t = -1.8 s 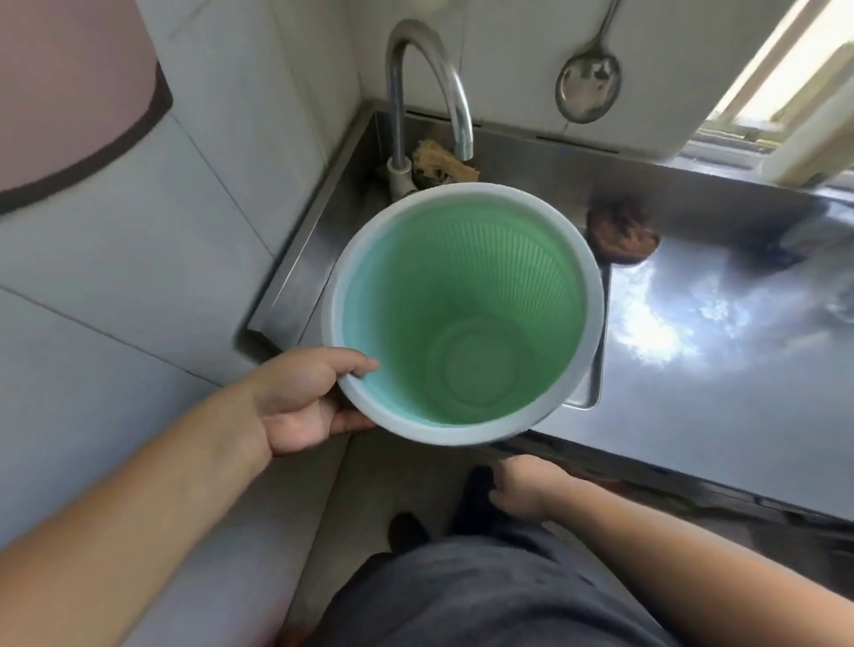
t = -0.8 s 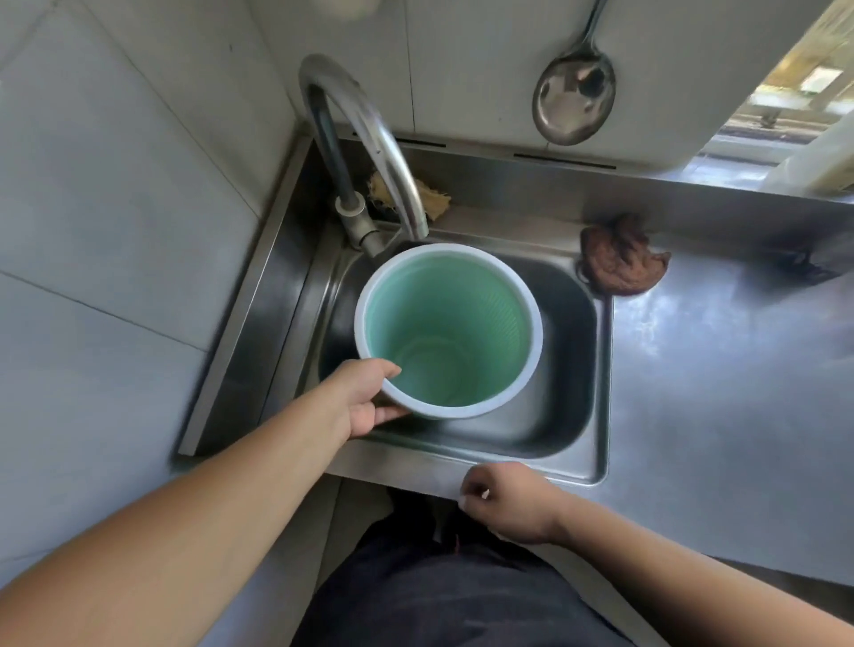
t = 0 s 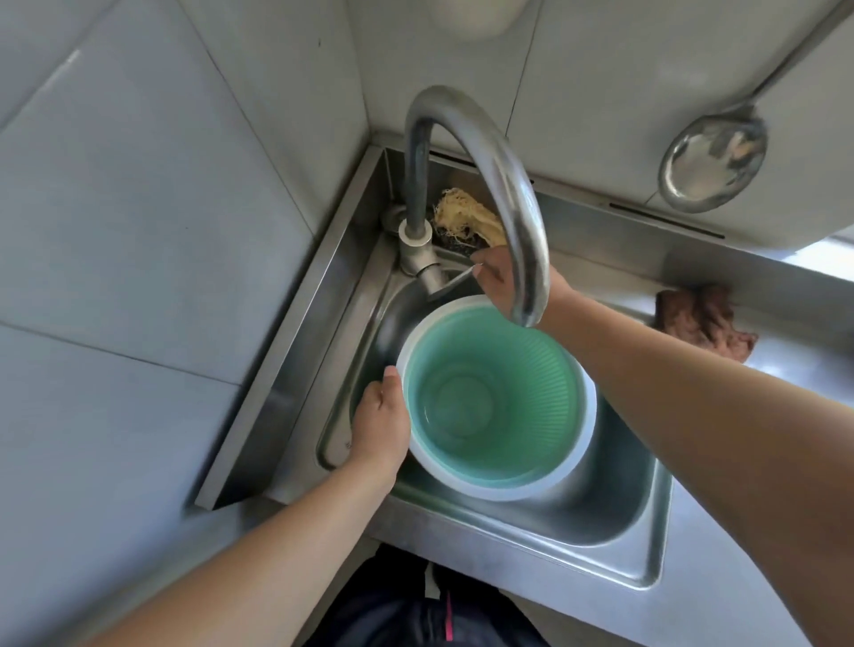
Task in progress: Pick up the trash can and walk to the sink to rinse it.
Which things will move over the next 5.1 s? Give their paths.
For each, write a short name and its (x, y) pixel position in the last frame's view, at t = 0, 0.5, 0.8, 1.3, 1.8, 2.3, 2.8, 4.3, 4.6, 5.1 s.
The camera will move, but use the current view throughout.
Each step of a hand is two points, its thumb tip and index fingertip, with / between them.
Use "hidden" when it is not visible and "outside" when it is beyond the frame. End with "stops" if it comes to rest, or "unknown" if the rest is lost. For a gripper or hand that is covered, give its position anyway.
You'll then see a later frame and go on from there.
green ribbed trash can with white rim: (494, 398) (488, 408) (488, 410) (489, 410) (489, 411) (488, 411) (489, 412) (485, 414) (486, 417) (548, 401)
left hand: (388, 367)/(404, 386) (374, 359)/(389, 372) (378, 355)/(395, 378) (379, 354)/(397, 375) (380, 354)/(397, 377) (381, 354)/(400, 379) (381, 355)/(399, 376) (381, 356)/(392, 369) (391, 347)/(396, 356) (457, 320)/(461, 341)
right hand: (483, 280)/(478, 269) (494, 285)/(488, 283) (487, 294)/(481, 292) (483, 297)/(479, 298) (484, 299)/(478, 300) (483, 296)/(476, 298) (481, 300)/(474, 301) (522, 319)/(529, 311) (556, 422)/(569, 435) (674, 399)/(655, 436)

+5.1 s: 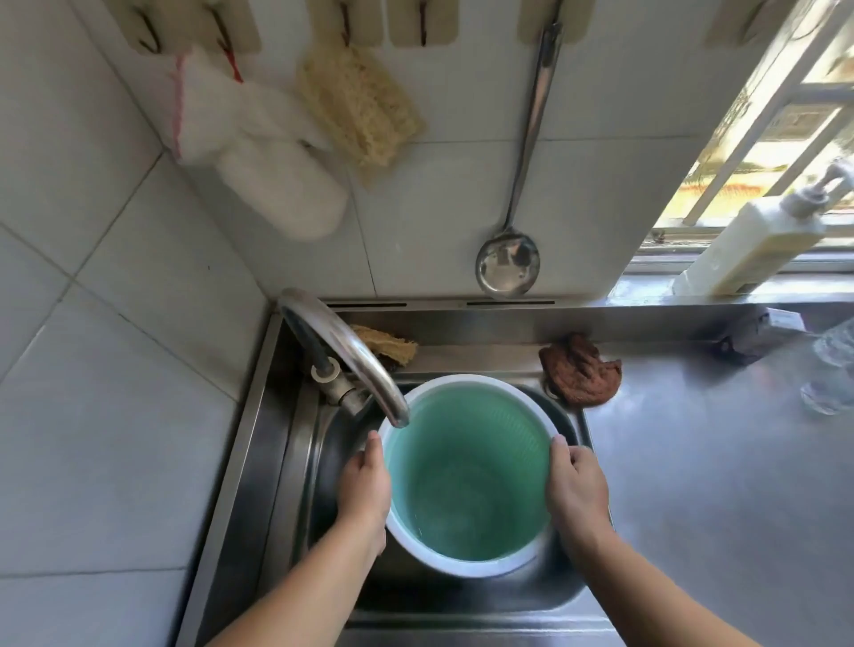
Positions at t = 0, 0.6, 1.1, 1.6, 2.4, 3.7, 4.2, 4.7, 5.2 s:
green ribbed trash can with white rim: (468, 475) (480, 493) (462, 489) (447, 474) (471, 494) (462, 501) (460, 484) (526, 522) (556, 518)
left hand: (373, 432)/(387, 448) (376, 455)/(396, 473) (356, 453)/(377, 474) (345, 454)/(361, 462) (373, 486)/(400, 500) (351, 494)/(366, 481) (355, 467)/(375, 466) (430, 502)/(439, 500) (454, 516)/(467, 510)
right hand: (559, 437)/(558, 473) (566, 437)/(563, 472) (544, 429)/(544, 460) (529, 407)/(534, 439) (544, 416)/(552, 445) (542, 430)/(518, 416) (542, 401)/(511, 387) (549, 398)/(549, 410) (528, 378)/(536, 394)

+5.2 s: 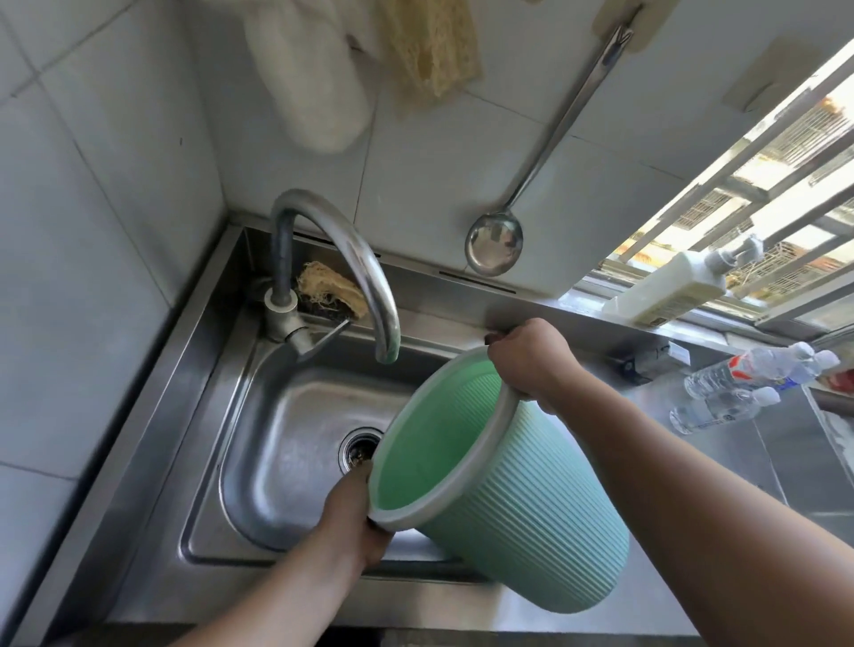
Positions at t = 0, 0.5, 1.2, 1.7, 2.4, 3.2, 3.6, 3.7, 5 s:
green ribbed trash can with white rim: (494, 478) (518, 492) (528, 499) (531, 505) (531, 507) (398, 417) (377, 438) (375, 438) (378, 447)
brown cleaning cloth: (495, 340) (495, 340) (495, 340) (495, 340) (495, 340) (495, 340) (495, 340) (495, 340) (526, 349)
left hand: (393, 468)/(407, 463) (419, 487)/(419, 483) (426, 504)/(423, 497) (428, 510)/(428, 506) (429, 514)/(427, 514) (307, 419)/(334, 433) (286, 413)/(298, 431) (287, 413)/(297, 429) (286, 424)/(297, 434)
right hand: (498, 350)/(500, 366) (513, 351)/(518, 364) (499, 345)/(501, 349) (496, 351)/(497, 352) (497, 358)/(500, 359) (468, 344)/(469, 352) (455, 402)/(457, 417) (449, 402)/(454, 417) (537, 340)/(511, 344)

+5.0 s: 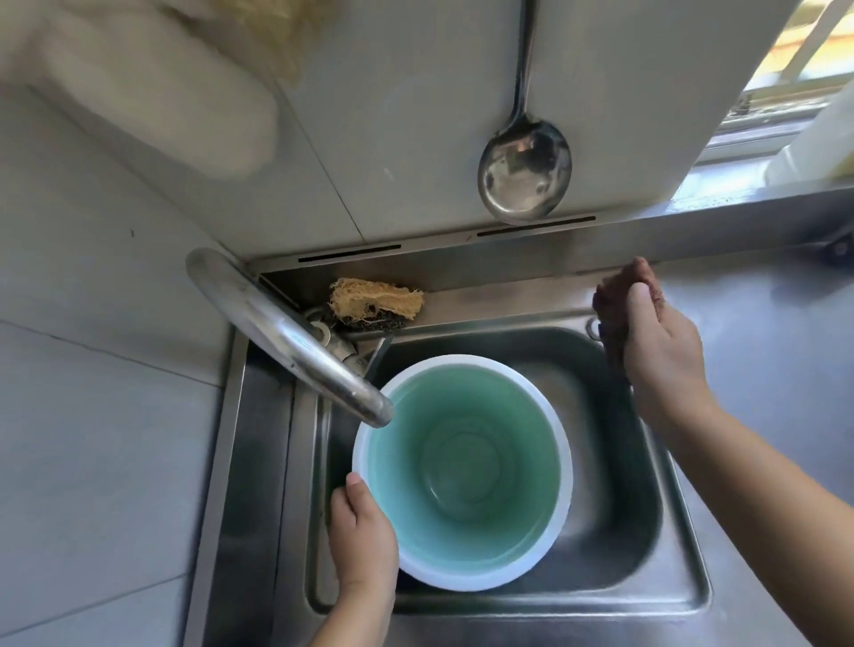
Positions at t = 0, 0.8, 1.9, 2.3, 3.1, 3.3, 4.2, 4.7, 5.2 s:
brown cleaning cloth: (622, 304) (445, 394) (494, 521) (462, 420) (426, 533) (404, 483) (439, 419) (450, 428) (460, 437)
left hand: (349, 475)/(369, 478) (352, 473)/(368, 467) (353, 454)/(373, 488) (353, 445)/(376, 473) (357, 454)/(376, 492) (356, 456)/(379, 486) (360, 452)/(384, 480) (361, 454)/(373, 496) (363, 453)/(373, 489)
right hand: (637, 285)/(601, 299) (431, 356)/(441, 395) (513, 532)/(511, 514) (510, 419)/(476, 394) (410, 501)/(409, 527) (419, 456)/(417, 463) (429, 411)/(430, 421) unknown

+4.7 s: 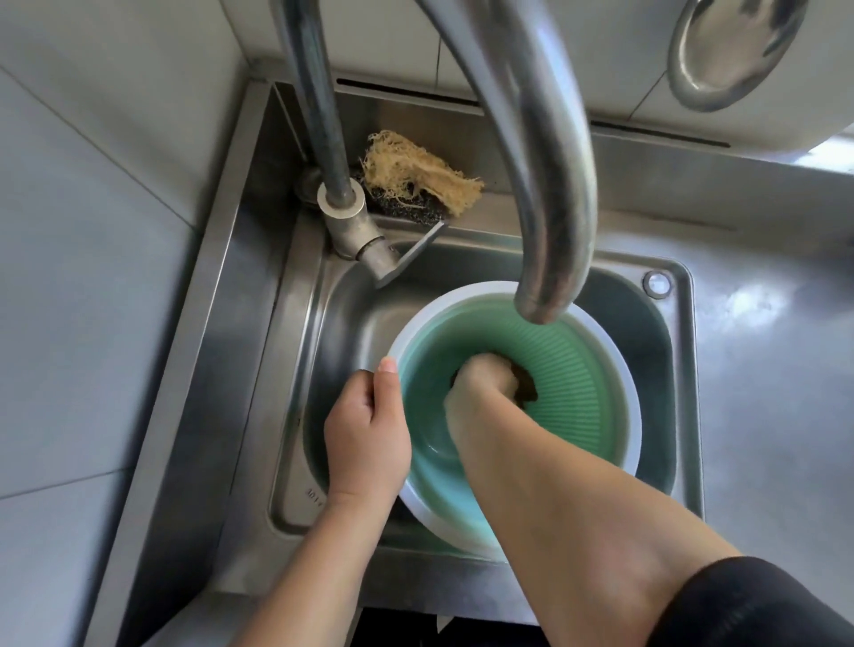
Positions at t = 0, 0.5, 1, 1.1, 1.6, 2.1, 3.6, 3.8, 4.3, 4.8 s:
green ribbed trash can with white rim: (510, 420) (511, 411) (509, 418) (509, 425) (508, 427) (513, 418) (492, 412) (502, 426) (518, 418) (504, 431)
brown cleaning cloth: (473, 356) (476, 369) (424, 419) (427, 435) (508, 393) (467, 364) (412, 461) (484, 508) (518, 317) (562, 466)
left hand: (384, 361)/(388, 413) (386, 361)/(393, 406) (383, 359)/(380, 415) (381, 361)/(376, 418) (381, 364)/(371, 421) (388, 363)/(389, 415) (363, 358)/(384, 384) (376, 356)/(393, 394) (400, 344)/(403, 394) (378, 360)/(378, 414)

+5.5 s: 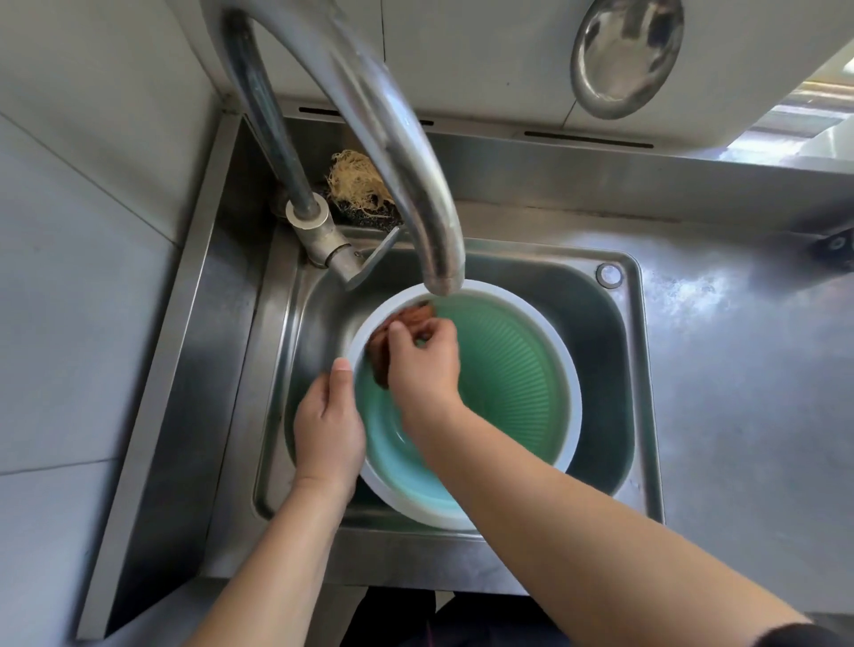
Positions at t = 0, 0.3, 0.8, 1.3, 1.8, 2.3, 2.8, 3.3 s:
green ribbed trash can with white rim: (463, 404) (470, 400) (462, 409) (479, 409) (473, 397) (475, 408) stops
brown cleaning cloth: (398, 336) (469, 316) (447, 471) (463, 371) (394, 383) (470, 469) (696, 206) (644, 215)
left hand: (340, 359)/(365, 380) (346, 373)/(372, 406) (337, 368)/(353, 410) (354, 373)/(373, 407) (354, 370)/(380, 398) (354, 363)/(377, 403) (365, 359)/(380, 377) (361, 358)/(384, 379)
right hand: (395, 325)/(407, 331) (489, 306)/(494, 319) (446, 476)/(462, 487) (470, 391)/(474, 389) (399, 418)/(413, 394) (431, 467)/(464, 481) (638, 236)/(649, 239) (602, 249)/(633, 240)

